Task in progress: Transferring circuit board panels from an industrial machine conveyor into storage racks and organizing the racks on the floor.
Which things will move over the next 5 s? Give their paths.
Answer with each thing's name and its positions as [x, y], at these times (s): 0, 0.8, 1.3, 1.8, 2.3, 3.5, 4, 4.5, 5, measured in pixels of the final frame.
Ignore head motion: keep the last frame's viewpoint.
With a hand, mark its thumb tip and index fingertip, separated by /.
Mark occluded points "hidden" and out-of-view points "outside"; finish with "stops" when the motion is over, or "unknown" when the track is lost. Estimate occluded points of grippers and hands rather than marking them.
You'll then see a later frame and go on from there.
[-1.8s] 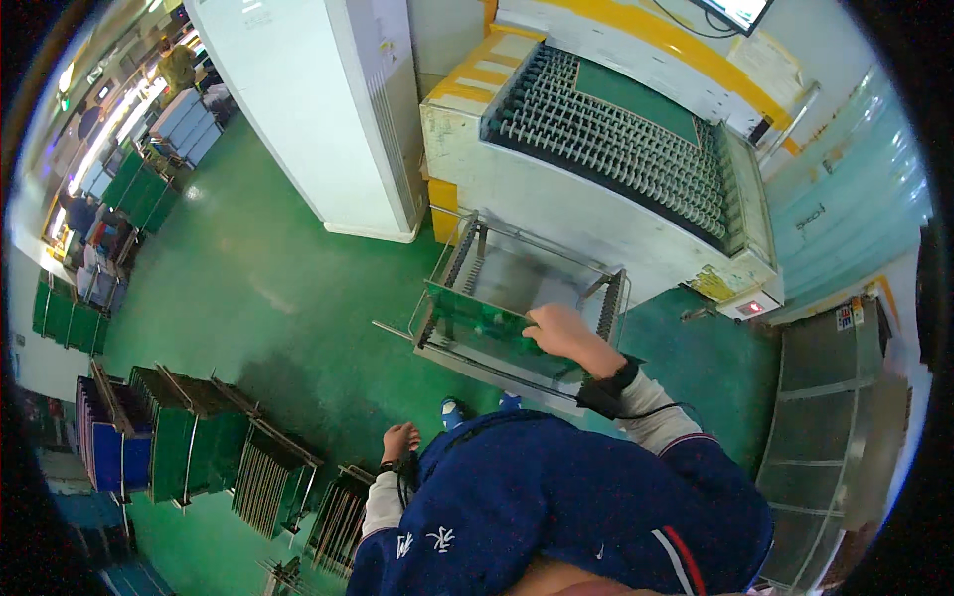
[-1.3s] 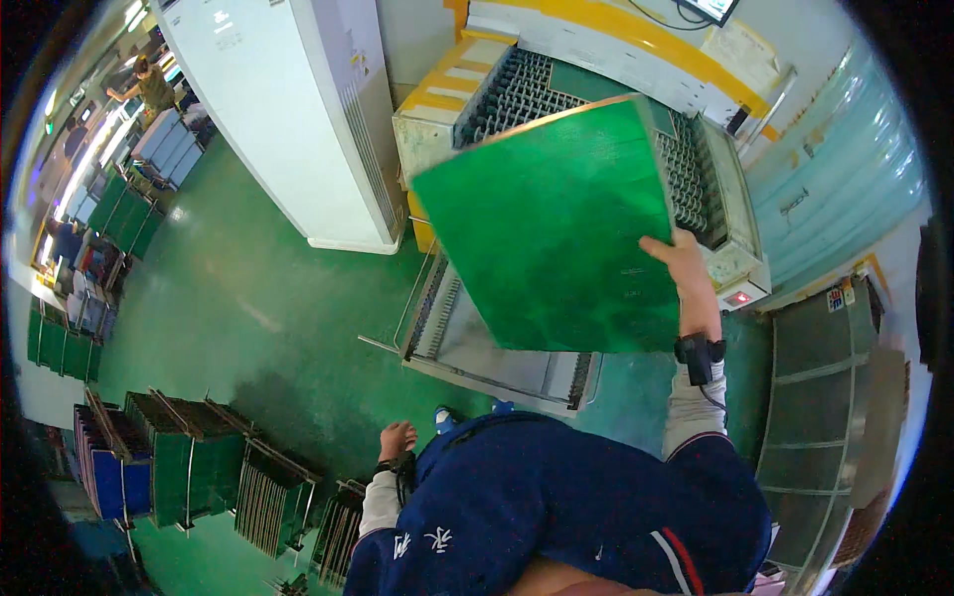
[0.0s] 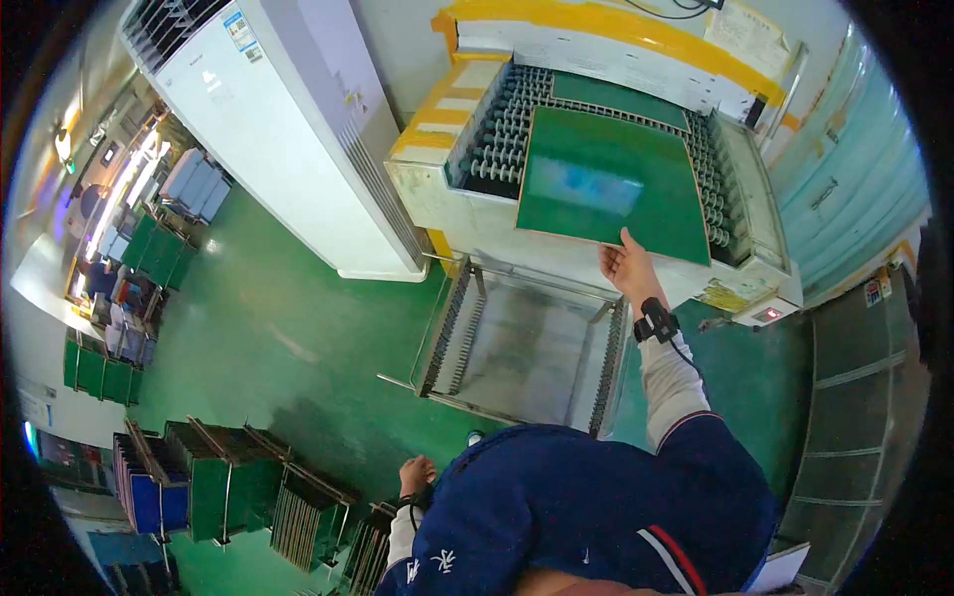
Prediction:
green circuit board panel: [611, 182] [614, 176] [608, 158] stops
left hand: [422, 455]/[425, 459] [421, 457]/[424, 463] [422, 458]/[423, 464] [428, 463]/[428, 467] [416, 460]/[418, 464] [483, 404]/[485, 419] [473, 408]/[485, 415] [479, 416]/[478, 431] [487, 418]/[479, 431]
right hand: [627, 229]/[611, 242] [626, 219]/[607, 232] [624, 235]/[607, 245] [583, 382]/[579, 391] [559, 412]/[560, 424] [533, 350]/[536, 359] [524, 278]/[530, 284] [513, 273]/[526, 272] [525, 275]/[526, 271]

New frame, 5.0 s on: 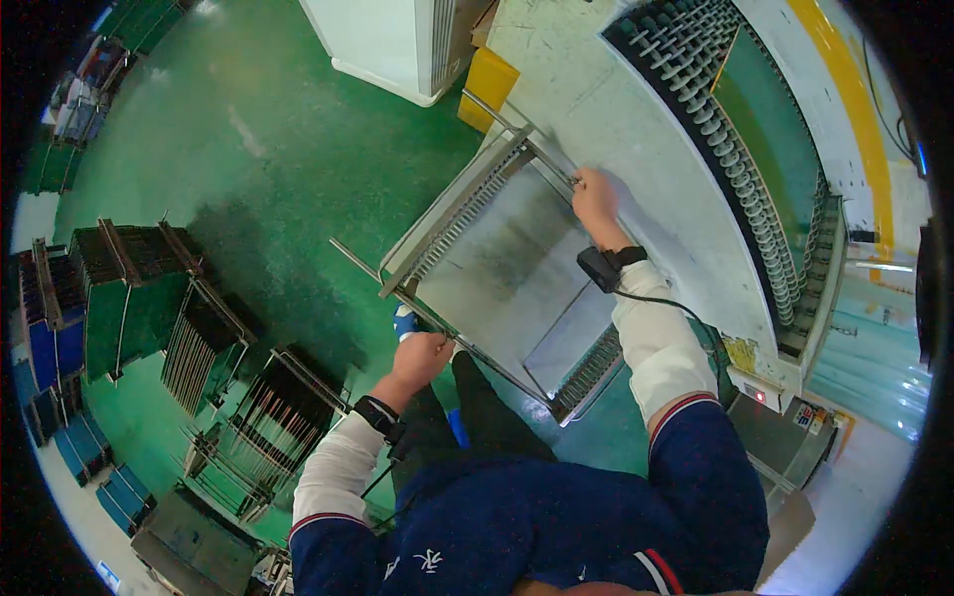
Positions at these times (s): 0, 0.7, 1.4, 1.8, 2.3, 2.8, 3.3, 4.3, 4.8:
empty metal slotted rack: [510, 268] [548, 296] [541, 330] [493, 353] [344, 396] [299, 467] [291, 519] [249, 538] [210, 518]
left hand: [453, 342]/[436, 351] [472, 261]/[453, 264] [461, 367]/[459, 374] [392, 422]/[397, 425] [295, 491]/[310, 489] [305, 541]/[320, 538] [308, 570]/[321, 566] [277, 579]/[288, 583] [239, 549]/[245, 552]
right hand: [576, 183]/[578, 179] [631, 360]/[635, 352] [623, 375]/[622, 347] [606, 376]/[594, 347] [461, 323]/[452, 306] [313, 384]/[324, 346] [285, 467]/[290, 449] [239, 492]/[240, 484] [190, 486]/[190, 479]

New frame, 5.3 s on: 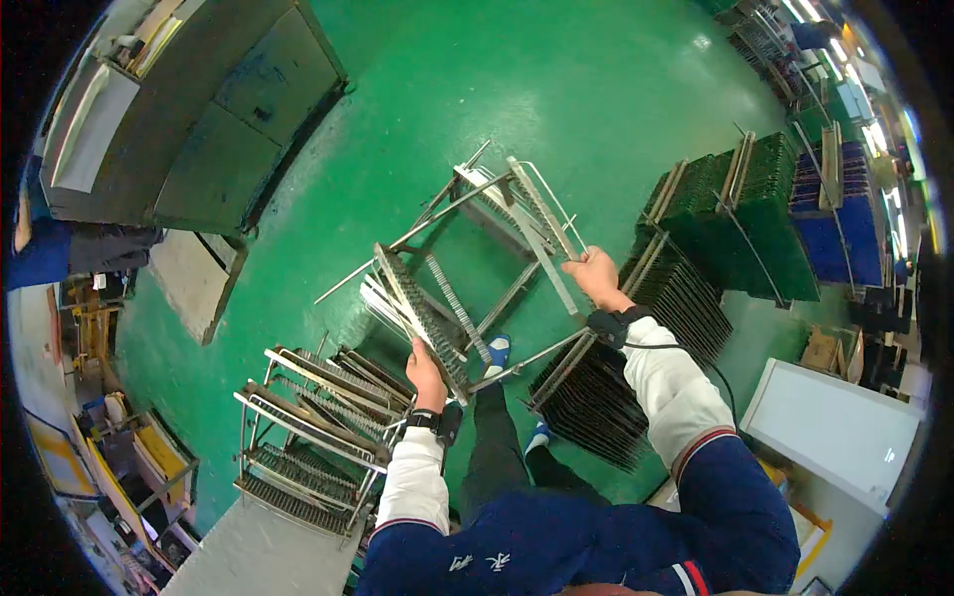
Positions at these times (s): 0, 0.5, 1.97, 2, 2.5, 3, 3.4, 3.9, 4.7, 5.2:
empty metal slotted rack: [484, 276] [462, 264] [479, 279] stops
left hand: [415, 338]/[428, 351] [418, 346]/[425, 355] [514, 463]/[511, 463] [521, 472]/[517, 472] [587, 498]/[581, 494] [589, 484]/[584, 481] [633, 510]/[627, 510] [673, 513]/[666, 511] [672, 509]/[664, 491] [677, 512]/[671, 496]
right hand: [568, 267]/[585, 267] [521, 234]/[533, 229] [601, 502]/[598, 504] [601, 512]/[598, 513] [582, 562]/[580, 564] [628, 545]/[623, 547] [663, 532]/[660, 536] [693, 516]/[691, 517] [724, 443]/[720, 445] [716, 404]/[709, 402]

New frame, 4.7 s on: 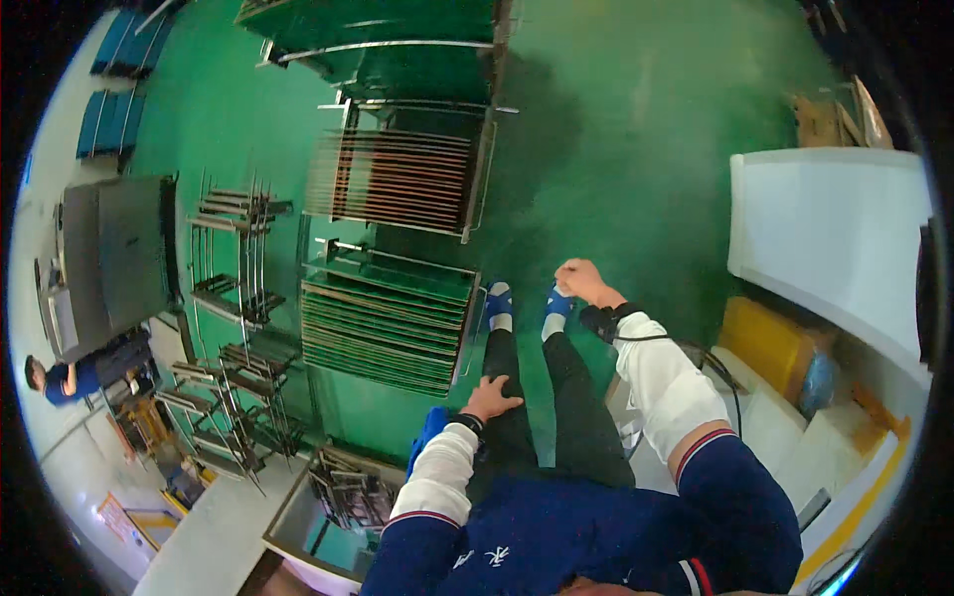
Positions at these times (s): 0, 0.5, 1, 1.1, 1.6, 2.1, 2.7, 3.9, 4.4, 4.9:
metal rack loaded with green panels: [400, 176] [400, 176] [400, 176] [400, 176] [397, 192] [403, 203] [467, 215] [541, 267] stops
left hand: [517, 403]/[503, 377] [537, 407]/[520, 382] [528, 399]/[510, 377] [526, 399]/[508, 376] [525, 395]/[507, 373] [528, 395]/[508, 374] [528, 394]/[511, 372] [459, 293]/[456, 301] [460, 219]/[458, 225] [463, 220]/[463, 227]
right hand: [553, 273]/[553, 277] [511, 220]/[515, 223] [484, 200]/[492, 202] [482, 198]/[490, 200] [487, 197]/[486, 200] [491, 207]/[488, 216] [558, 222]/[556, 229] [635, 302]/[633, 288] stops

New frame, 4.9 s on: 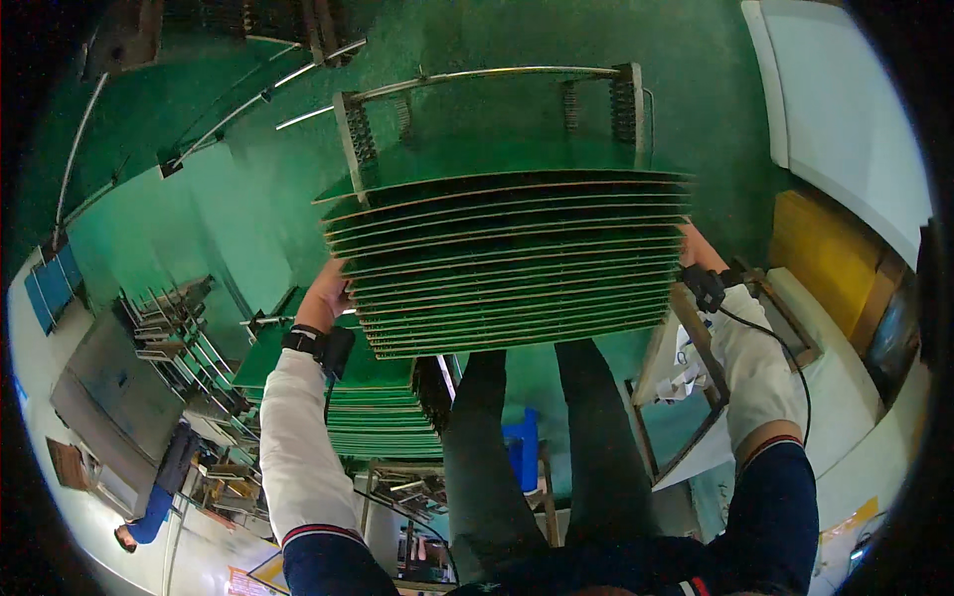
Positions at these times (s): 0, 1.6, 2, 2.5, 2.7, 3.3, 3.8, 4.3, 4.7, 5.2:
metal rack loaded with green panels: [504, 241] [587, 465] [641, 523] [767, 494] [772, 472] [779, 497] [797, 481] stops
green circuit board panel: hidden hidden hidden hidden hidden hidden [843, 506] [848, 470] [849, 429] [852, 439]
left hand: [353, 250]/[362, 252] outside/[403, 545] outside [887, 387]/[856, 393] [883, 353]/[851, 316] [875, 406]/[854, 364] [733, 447]/[700, 408] [386, 425]/[376, 399] [490, 463]/[484, 441] [504, 489]/[506, 456]
right hand: [668, 240]/[659, 222] [701, 506]/[703, 485] [678, 546]/[684, 523] [715, 543]/[731, 525] [719, 518]/[725, 501] [738, 519]/[729, 504] [828, 494]/[829, 474] [833, 461]/[831, 453] [827, 438]/[827, 432] [831, 446]/[832, 442]

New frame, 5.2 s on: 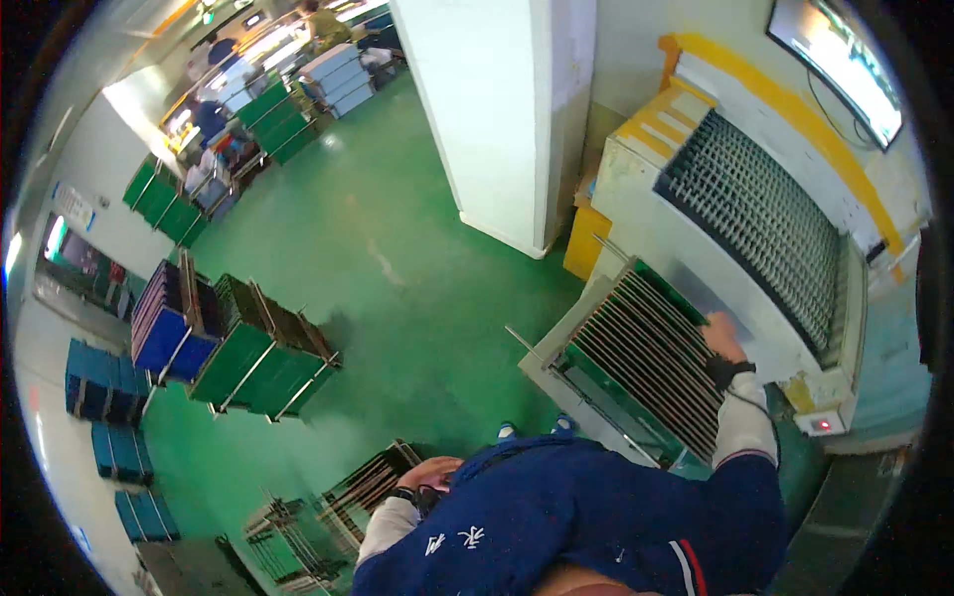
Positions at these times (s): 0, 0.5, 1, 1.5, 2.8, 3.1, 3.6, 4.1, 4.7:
green circuit board panel: [683, 305] [729, 288] [815, 242] [796, 244] [778, 199] stops
left hand: [458, 465]/[464, 463] [471, 450]/[474, 456] [478, 441]/[478, 451] [481, 440]/[480, 452] [492, 466]/[495, 476] [499, 453]/[500, 462] [492, 462]/[496, 472] [474, 481]/[482, 487] [466, 485]/[473, 493]
right hand: [701, 327]/[706, 325] [790, 309]/[796, 300] [833, 319]/[833, 317] [784, 276]/[781, 278] [731, 236]/[735, 223] [681, 315]/[679, 310] [685, 309]/[694, 319] [692, 315]/[696, 319] [695, 316]/[696, 317]

